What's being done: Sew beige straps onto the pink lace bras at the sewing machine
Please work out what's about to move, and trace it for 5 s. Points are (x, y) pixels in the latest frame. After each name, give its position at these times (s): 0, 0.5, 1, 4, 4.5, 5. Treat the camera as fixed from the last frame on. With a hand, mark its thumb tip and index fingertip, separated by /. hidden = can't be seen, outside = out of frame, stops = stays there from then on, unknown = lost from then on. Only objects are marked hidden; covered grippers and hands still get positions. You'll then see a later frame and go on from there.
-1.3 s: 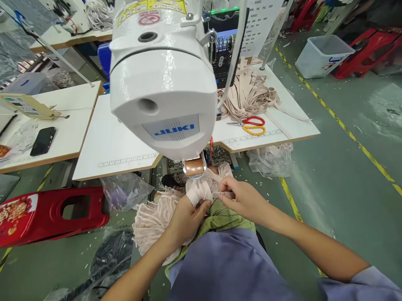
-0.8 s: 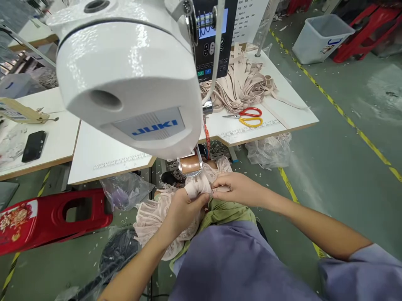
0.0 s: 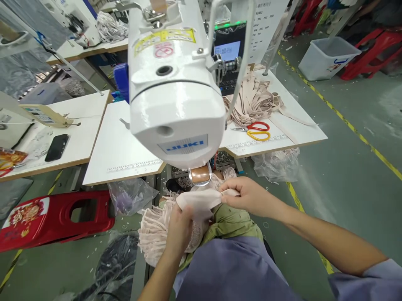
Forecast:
pink lace bra: (201, 201) (196, 186) (197, 184) (204, 187) (197, 188) (208, 195)
left hand: (192, 200)/(199, 193) (204, 209)/(197, 181) (200, 196)/(205, 178) (204, 191)/(198, 172) (214, 204)/(197, 182) (216, 205)/(217, 213)
right hand: (221, 199)/(219, 201) (210, 175)/(214, 180) (206, 174)/(204, 174) unknown

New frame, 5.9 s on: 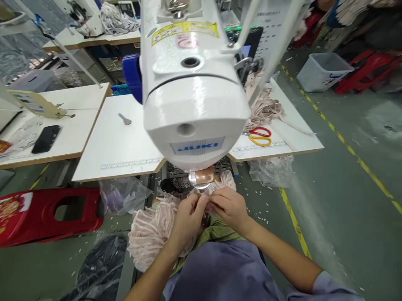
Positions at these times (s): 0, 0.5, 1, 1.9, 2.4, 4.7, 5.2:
pink lace bra: (209, 194) (206, 200) (198, 208) (198, 207) (196, 205) (197, 191) (197, 191)
scissors with red and yellow handles: (257, 136) (253, 140) (234, 216) (219, 214) (236, 210) hidden hidden
left hand: (205, 195)/(204, 209) (199, 197)/(196, 209) (201, 196)/(200, 206) (196, 194)/(194, 207) (188, 194)/(184, 208) (200, 197)/(200, 178) (199, 197)/(200, 177)
right hand: (209, 202)/(205, 204) (255, 142)/(253, 136) (238, 225)/(231, 213) (224, 223)/(216, 207) (238, 212)/(231, 203) unknown

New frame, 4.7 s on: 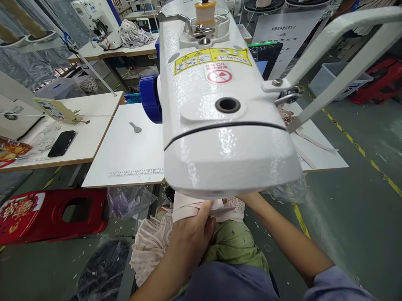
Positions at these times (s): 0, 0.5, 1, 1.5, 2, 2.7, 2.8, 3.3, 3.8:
pink lace bra: (206, 207) (206, 208) (205, 209) (209, 208) (212, 205) (240, 208) (231, 210) (223, 202) (239, 210)
pink lace bra: hidden hidden hidden hidden hidden hidden hidden (167, 263) (229, 278)
left hand: (210, 216)/(210, 195) (209, 216)/(211, 194) (206, 219)/(208, 194) (211, 218)/(216, 194) (213, 220)/(207, 192) (214, 262)/(218, 245) (190, 259)/(193, 247) (143, 290)/outside (218, 246)/(217, 248)

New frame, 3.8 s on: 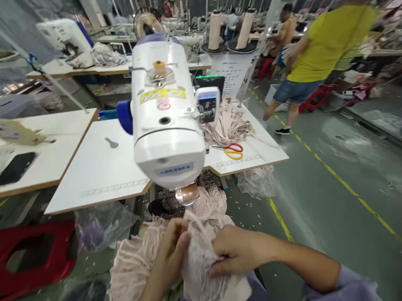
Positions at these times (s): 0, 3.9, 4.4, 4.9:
pink lace bra: (204, 259) (197, 217) stops
left hand: (194, 234)/(195, 238) (179, 204)/(187, 201) (179, 203)/(186, 199) (180, 202)/(175, 202)

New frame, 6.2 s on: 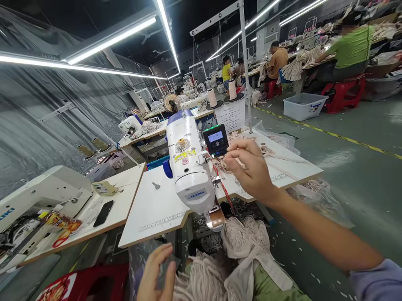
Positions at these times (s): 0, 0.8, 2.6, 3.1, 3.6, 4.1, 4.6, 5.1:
black thread snips on a red cord: (236, 213) (236, 213) (236, 213) (232, 202) (226, 187) (218, 167) (212, 168) (219, 170)
left hand: (169, 260)/(172, 248) (217, 163)/(210, 171) (220, 230)/(220, 229) (233, 238)/(234, 240) (226, 230)/(227, 233) (237, 241)/(238, 245) (239, 244)/(241, 250) (239, 246)/(242, 251)
right hand: (223, 159)/(219, 161) (209, 169)/(209, 168) (249, 219)/(256, 231) unknown

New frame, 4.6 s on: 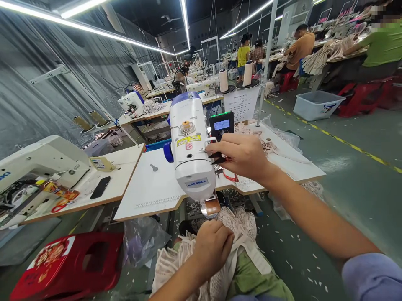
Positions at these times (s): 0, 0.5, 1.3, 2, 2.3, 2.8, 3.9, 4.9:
black thread snips on a red cord: (217, 157) (224, 160) (268, 185) (212, 161) (224, 162) (224, 202) (267, 227) (227, 211)
left hand: (231, 232)/(231, 237) (231, 234)/(233, 239) (229, 237)/(238, 230) (232, 239)/(241, 234) (231, 243)/(241, 240) (231, 274)/(241, 279) (218, 215)/(217, 218) (214, 216)/(216, 223)
right hand: (215, 151)/(206, 150) (222, 152)/(216, 158) (250, 189)/(248, 191) (214, 146)/(213, 152) (224, 153)/(222, 161) (219, 197)/(224, 204) (247, 212)/(239, 225) (225, 216)/(220, 228)

